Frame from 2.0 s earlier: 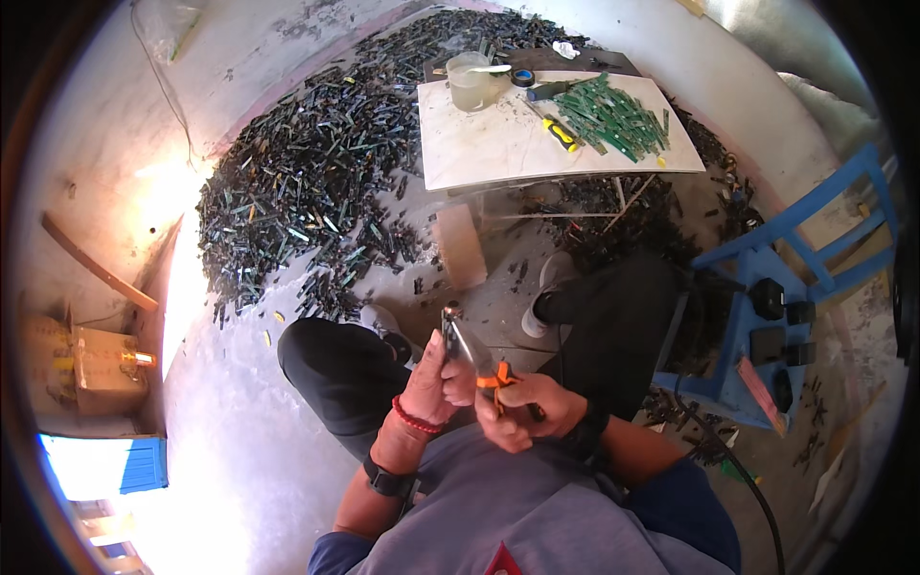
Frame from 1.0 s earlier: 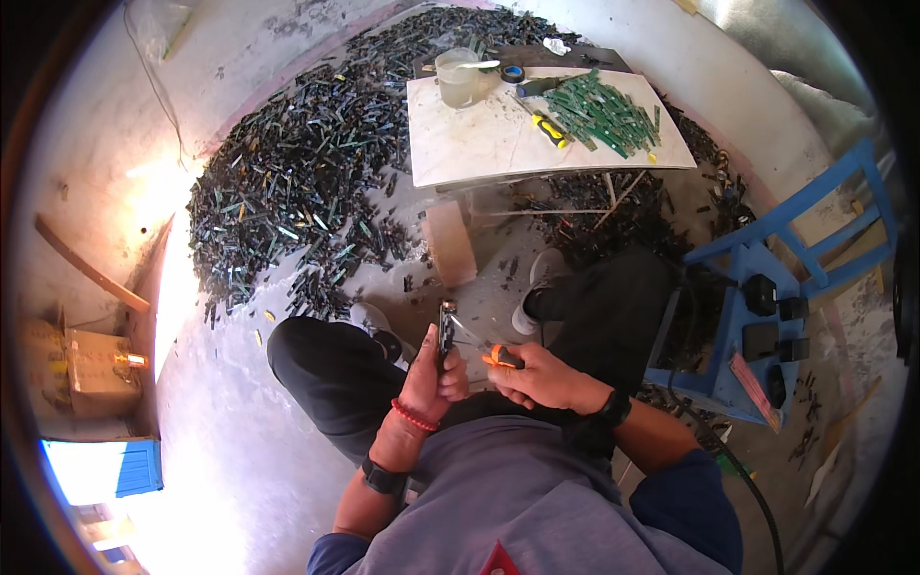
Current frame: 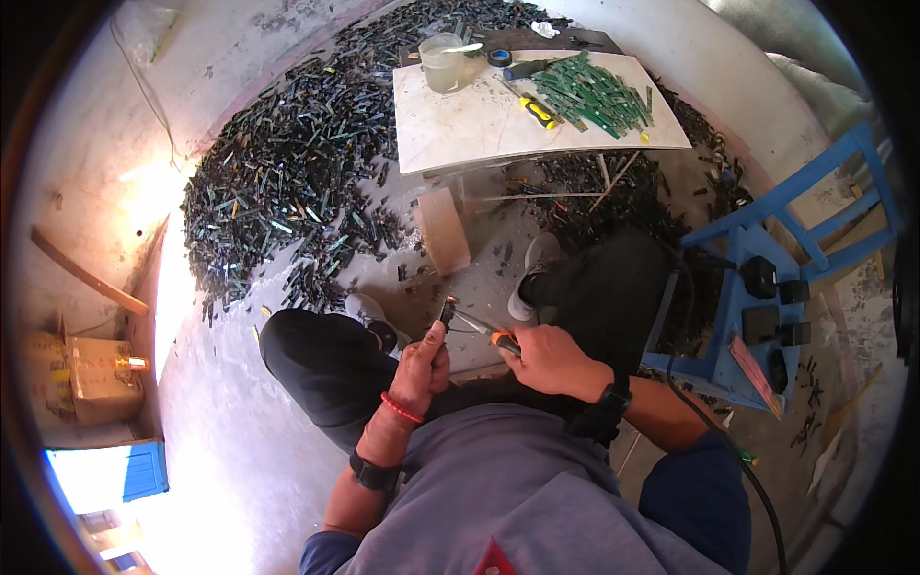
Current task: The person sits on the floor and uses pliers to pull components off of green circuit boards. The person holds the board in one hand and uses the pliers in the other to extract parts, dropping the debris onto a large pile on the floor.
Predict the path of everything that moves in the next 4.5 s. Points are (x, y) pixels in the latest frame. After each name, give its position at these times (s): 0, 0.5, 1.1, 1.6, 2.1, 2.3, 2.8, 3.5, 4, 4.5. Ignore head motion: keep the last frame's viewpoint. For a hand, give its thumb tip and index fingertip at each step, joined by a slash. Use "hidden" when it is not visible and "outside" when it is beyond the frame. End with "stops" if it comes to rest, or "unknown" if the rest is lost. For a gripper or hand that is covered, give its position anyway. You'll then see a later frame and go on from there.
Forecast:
orange-handled needle-nose pliers: (500, 338) (500, 350) (499, 382) (498, 393) (499, 398) (501, 398) (493, 390) (484, 366) (501, 309) (475, 344)
narrow dark circuit board strip: (443, 322) (447, 332) (455, 330) (444, 354) (448, 360) (453, 361) (441, 351) (443, 323) (474, 278) (445, 312)
left hand: (433, 326)/(435, 364) (427, 303)/(432, 348) (439, 294)/(444, 330) (457, 290)/(461, 324) (460, 300)/(459, 334) (468, 313)/(458, 340) (426, 297)/(440, 326) (433, 306)/(459, 323) (452, 320)/(467, 349) (434, 296)/(456, 322)
right hand: (509, 352)/(518, 347) (512, 357)/(516, 345) (506, 395)/(511, 409) (503, 407)/(511, 421) (503, 419)/(513, 425) (501, 420)/(509, 423) (503, 399)/(502, 421) (501, 365)/(484, 401) (518, 306)/(492, 341) (483, 346)/(468, 376)

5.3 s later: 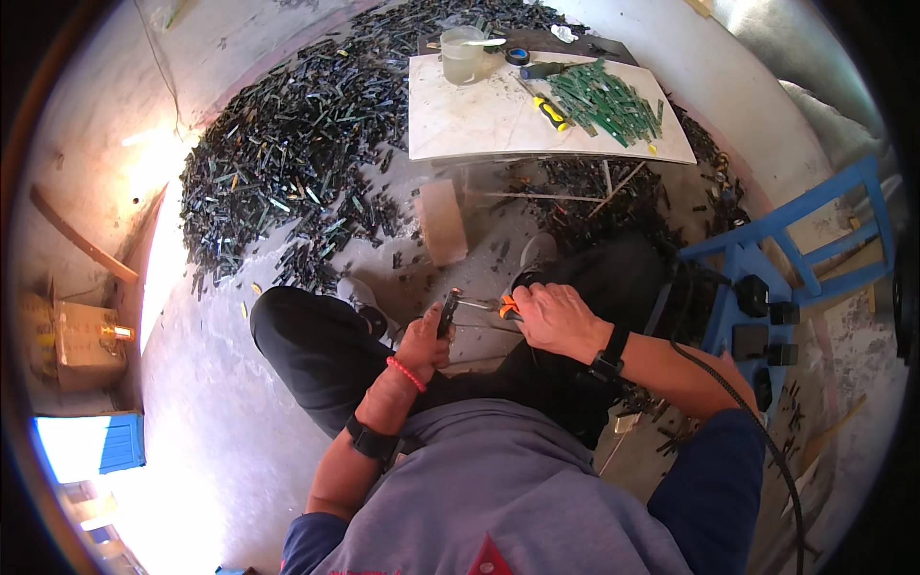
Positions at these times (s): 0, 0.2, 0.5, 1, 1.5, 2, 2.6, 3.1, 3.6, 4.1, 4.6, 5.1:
orange-handled needle-nose pliers: (509, 308) (496, 328) (487, 338) (472, 330) (474, 334) (494, 336) (470, 344) (470, 346) (483, 340) (485, 339) (482, 344) (500, 326)
narrow dark circuit board strip: (447, 316) (440, 318) (430, 318) (429, 307) (438, 308) (429, 314) (431, 319) (436, 316) (442, 316) (444, 318) stops
left hand: (436, 301)/(448, 335) (430, 303)/(442, 335) (418, 297)/(432, 328) (419, 297)/(436, 324) (433, 298)/(445, 330) (417, 303)/(430, 336) (424, 308)/(437, 340) (440, 318)/(439, 343) (450, 327)/(444, 346) (452, 329)/(448, 349) (450, 330)/(447, 350) (454, 338)/(445, 355)
right hand: (522, 318)/(530, 305) (492, 344)/(503, 353) (491, 344)/(490, 367) (478, 332)/(473, 357) (470, 338)/(474, 364) (492, 346)/(496, 364) (472, 350)/(468, 378) (474, 349)/(465, 380) (488, 344)/(485, 375) (485, 343)/(486, 374) (480, 358)/(485, 374) (508, 338)/(518, 327)

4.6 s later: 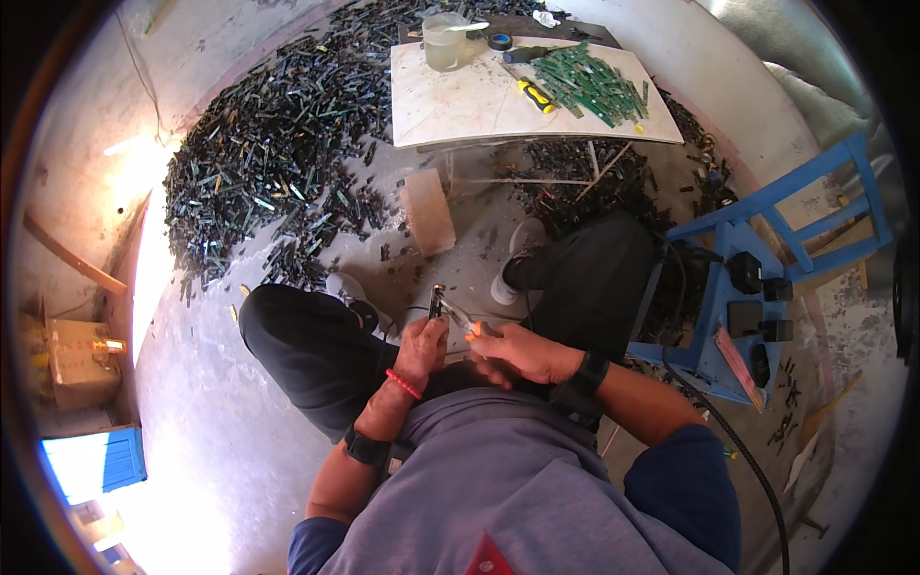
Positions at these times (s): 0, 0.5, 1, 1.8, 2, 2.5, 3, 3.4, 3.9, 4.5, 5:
orange-handled needle-nose pliers: (476, 331) (493, 312) (491, 323) (488, 313) (491, 306) (491, 313) (489, 309) (506, 305) (497, 319) (507, 326) (507, 314)
right hand: (475, 346)/(481, 362) (502, 323)/(512, 312) (498, 336)/(512, 333) (505, 325)/(521, 317) (504, 321)/(522, 313) (504, 330)/(519, 319) (506, 322)/(521, 311) (521, 317)/(533, 307) (499, 337)/(513, 345) (516, 341)/(514, 348) (525, 332)/(530, 321)

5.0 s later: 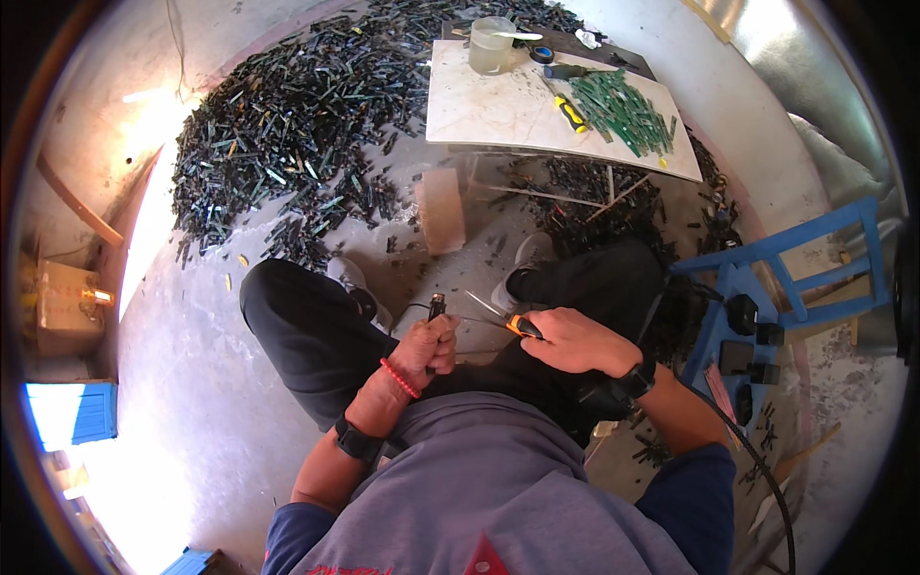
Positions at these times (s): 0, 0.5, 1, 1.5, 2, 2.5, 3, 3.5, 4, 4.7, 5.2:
orange-handled needle-nose pliers: (515, 323) (504, 316) (500, 331) (499, 344) (497, 346) (497, 346) (493, 346) (500, 352) (507, 348) (503, 350) (498, 347)
left hand: (457, 319)/(433, 339) (463, 318)/(444, 336) (461, 322)/(446, 337) (459, 326)/(451, 344) (457, 326)/(449, 341) (459, 328)/(450, 345) (458, 327)/(450, 345) (465, 333)/(451, 350) stops
right hand: (531, 343)/(536, 334) (528, 326)/(527, 310) (520, 348)/(526, 337) (509, 363)/(506, 374) (504, 361)/(502, 379) (503, 362)/(500, 382) (498, 364)/(492, 379) (509, 373)/(501, 385) (519, 369)/(511, 373) (514, 371)/(508, 378) (508, 367)/(503, 376)

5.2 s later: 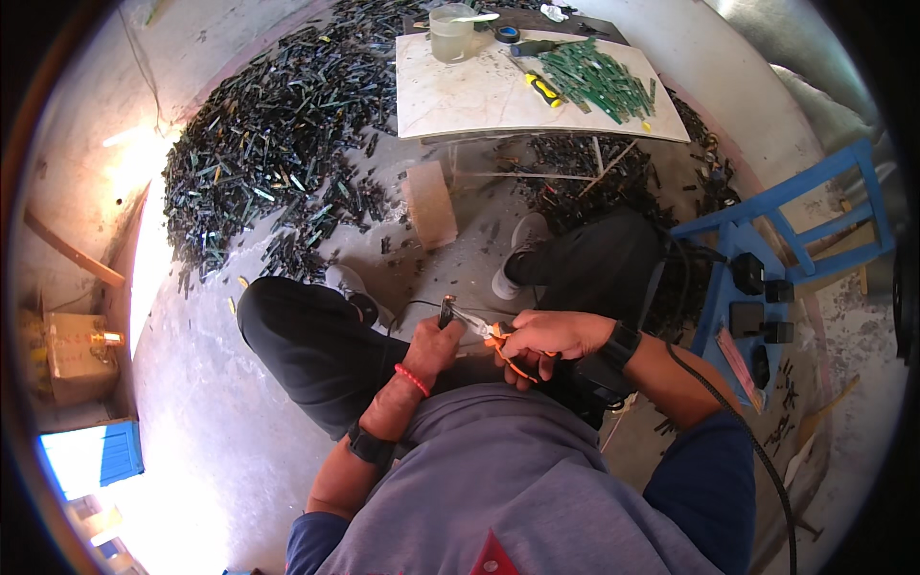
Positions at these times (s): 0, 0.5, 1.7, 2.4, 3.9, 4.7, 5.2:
orange-handled needle-nose pliers: (496, 336) (493, 338) (496, 326) (457, 324) (456, 144) (450, 133) (457, 147)
narrow dark circuit board strip: (446, 315) (446, 315) (440, 312) (424, 288) (410, 121) (406, 115) (411, 127)
left hand: (461, 325)/(455, 343) (459, 325)/(455, 343) (440, 304)/(448, 331) (407, 264)/(444, 286) (399, 109)/(409, 138) (395, 101)/(399, 138) (402, 114)/(410, 141)
right hand: (508, 355)/(505, 364) (499, 353)/(504, 368) (497, 335)/(501, 355) (468, 324)/(452, 355) (454, 153)/(467, 152) (446, 138)/(450, 163) (457, 154)/(466, 149)

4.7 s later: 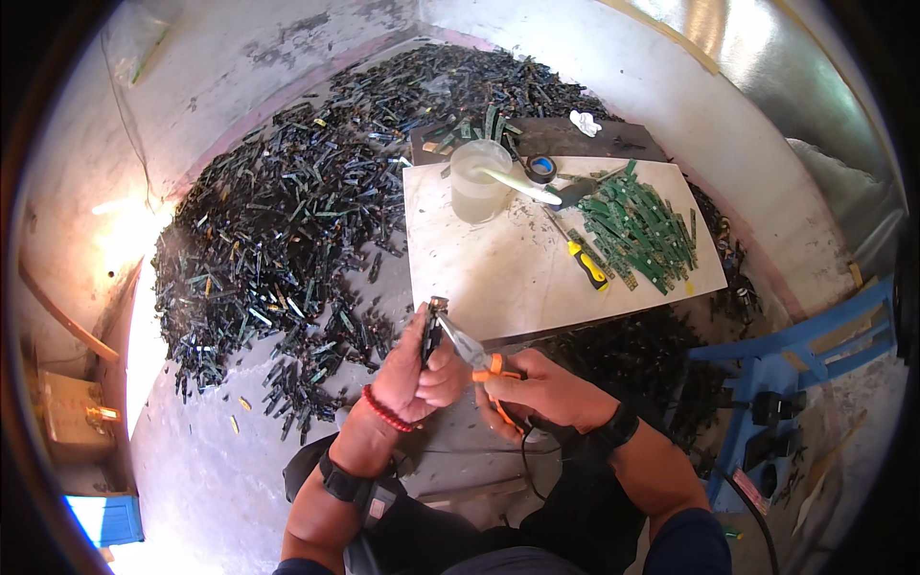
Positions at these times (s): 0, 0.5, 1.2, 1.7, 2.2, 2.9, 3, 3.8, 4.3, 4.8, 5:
orange-handled needle-nose pliers: (490, 369) (491, 352) (487, 371) (488, 363) (492, 372) (505, 383) (506, 390) (485, 409) (490, 412) (489, 430) (479, 438)
narrow dark circuit board strip: (431, 331) (436, 331) (436, 329) (440, 333) (444, 340) (442, 362) (434, 376) (430, 390) (446, 389) (451, 400) (446, 389)
left hand: (416, 305)/(426, 368) (423, 309)/(436, 355) (429, 306)/(436, 352) (432, 310)/(440, 356) (433, 316)/(446, 365) (419, 330)/(449, 380) (410, 335)/(435, 382) (421, 357)/(450, 388) (435, 361)/(457, 387) (454, 380)/(455, 397) (442, 373)/(450, 387)
right hand: (487, 383)/(491, 407) (491, 366)/(501, 353) (486, 381)/(483, 404) (490, 376)/(489, 391) (492, 381)/(487, 403) (499, 403)/(507, 395) (504, 407)/(511, 396) (494, 422)/(495, 404) (500, 421)/(501, 406) (498, 439)/(503, 429) (478, 461)/(489, 466)

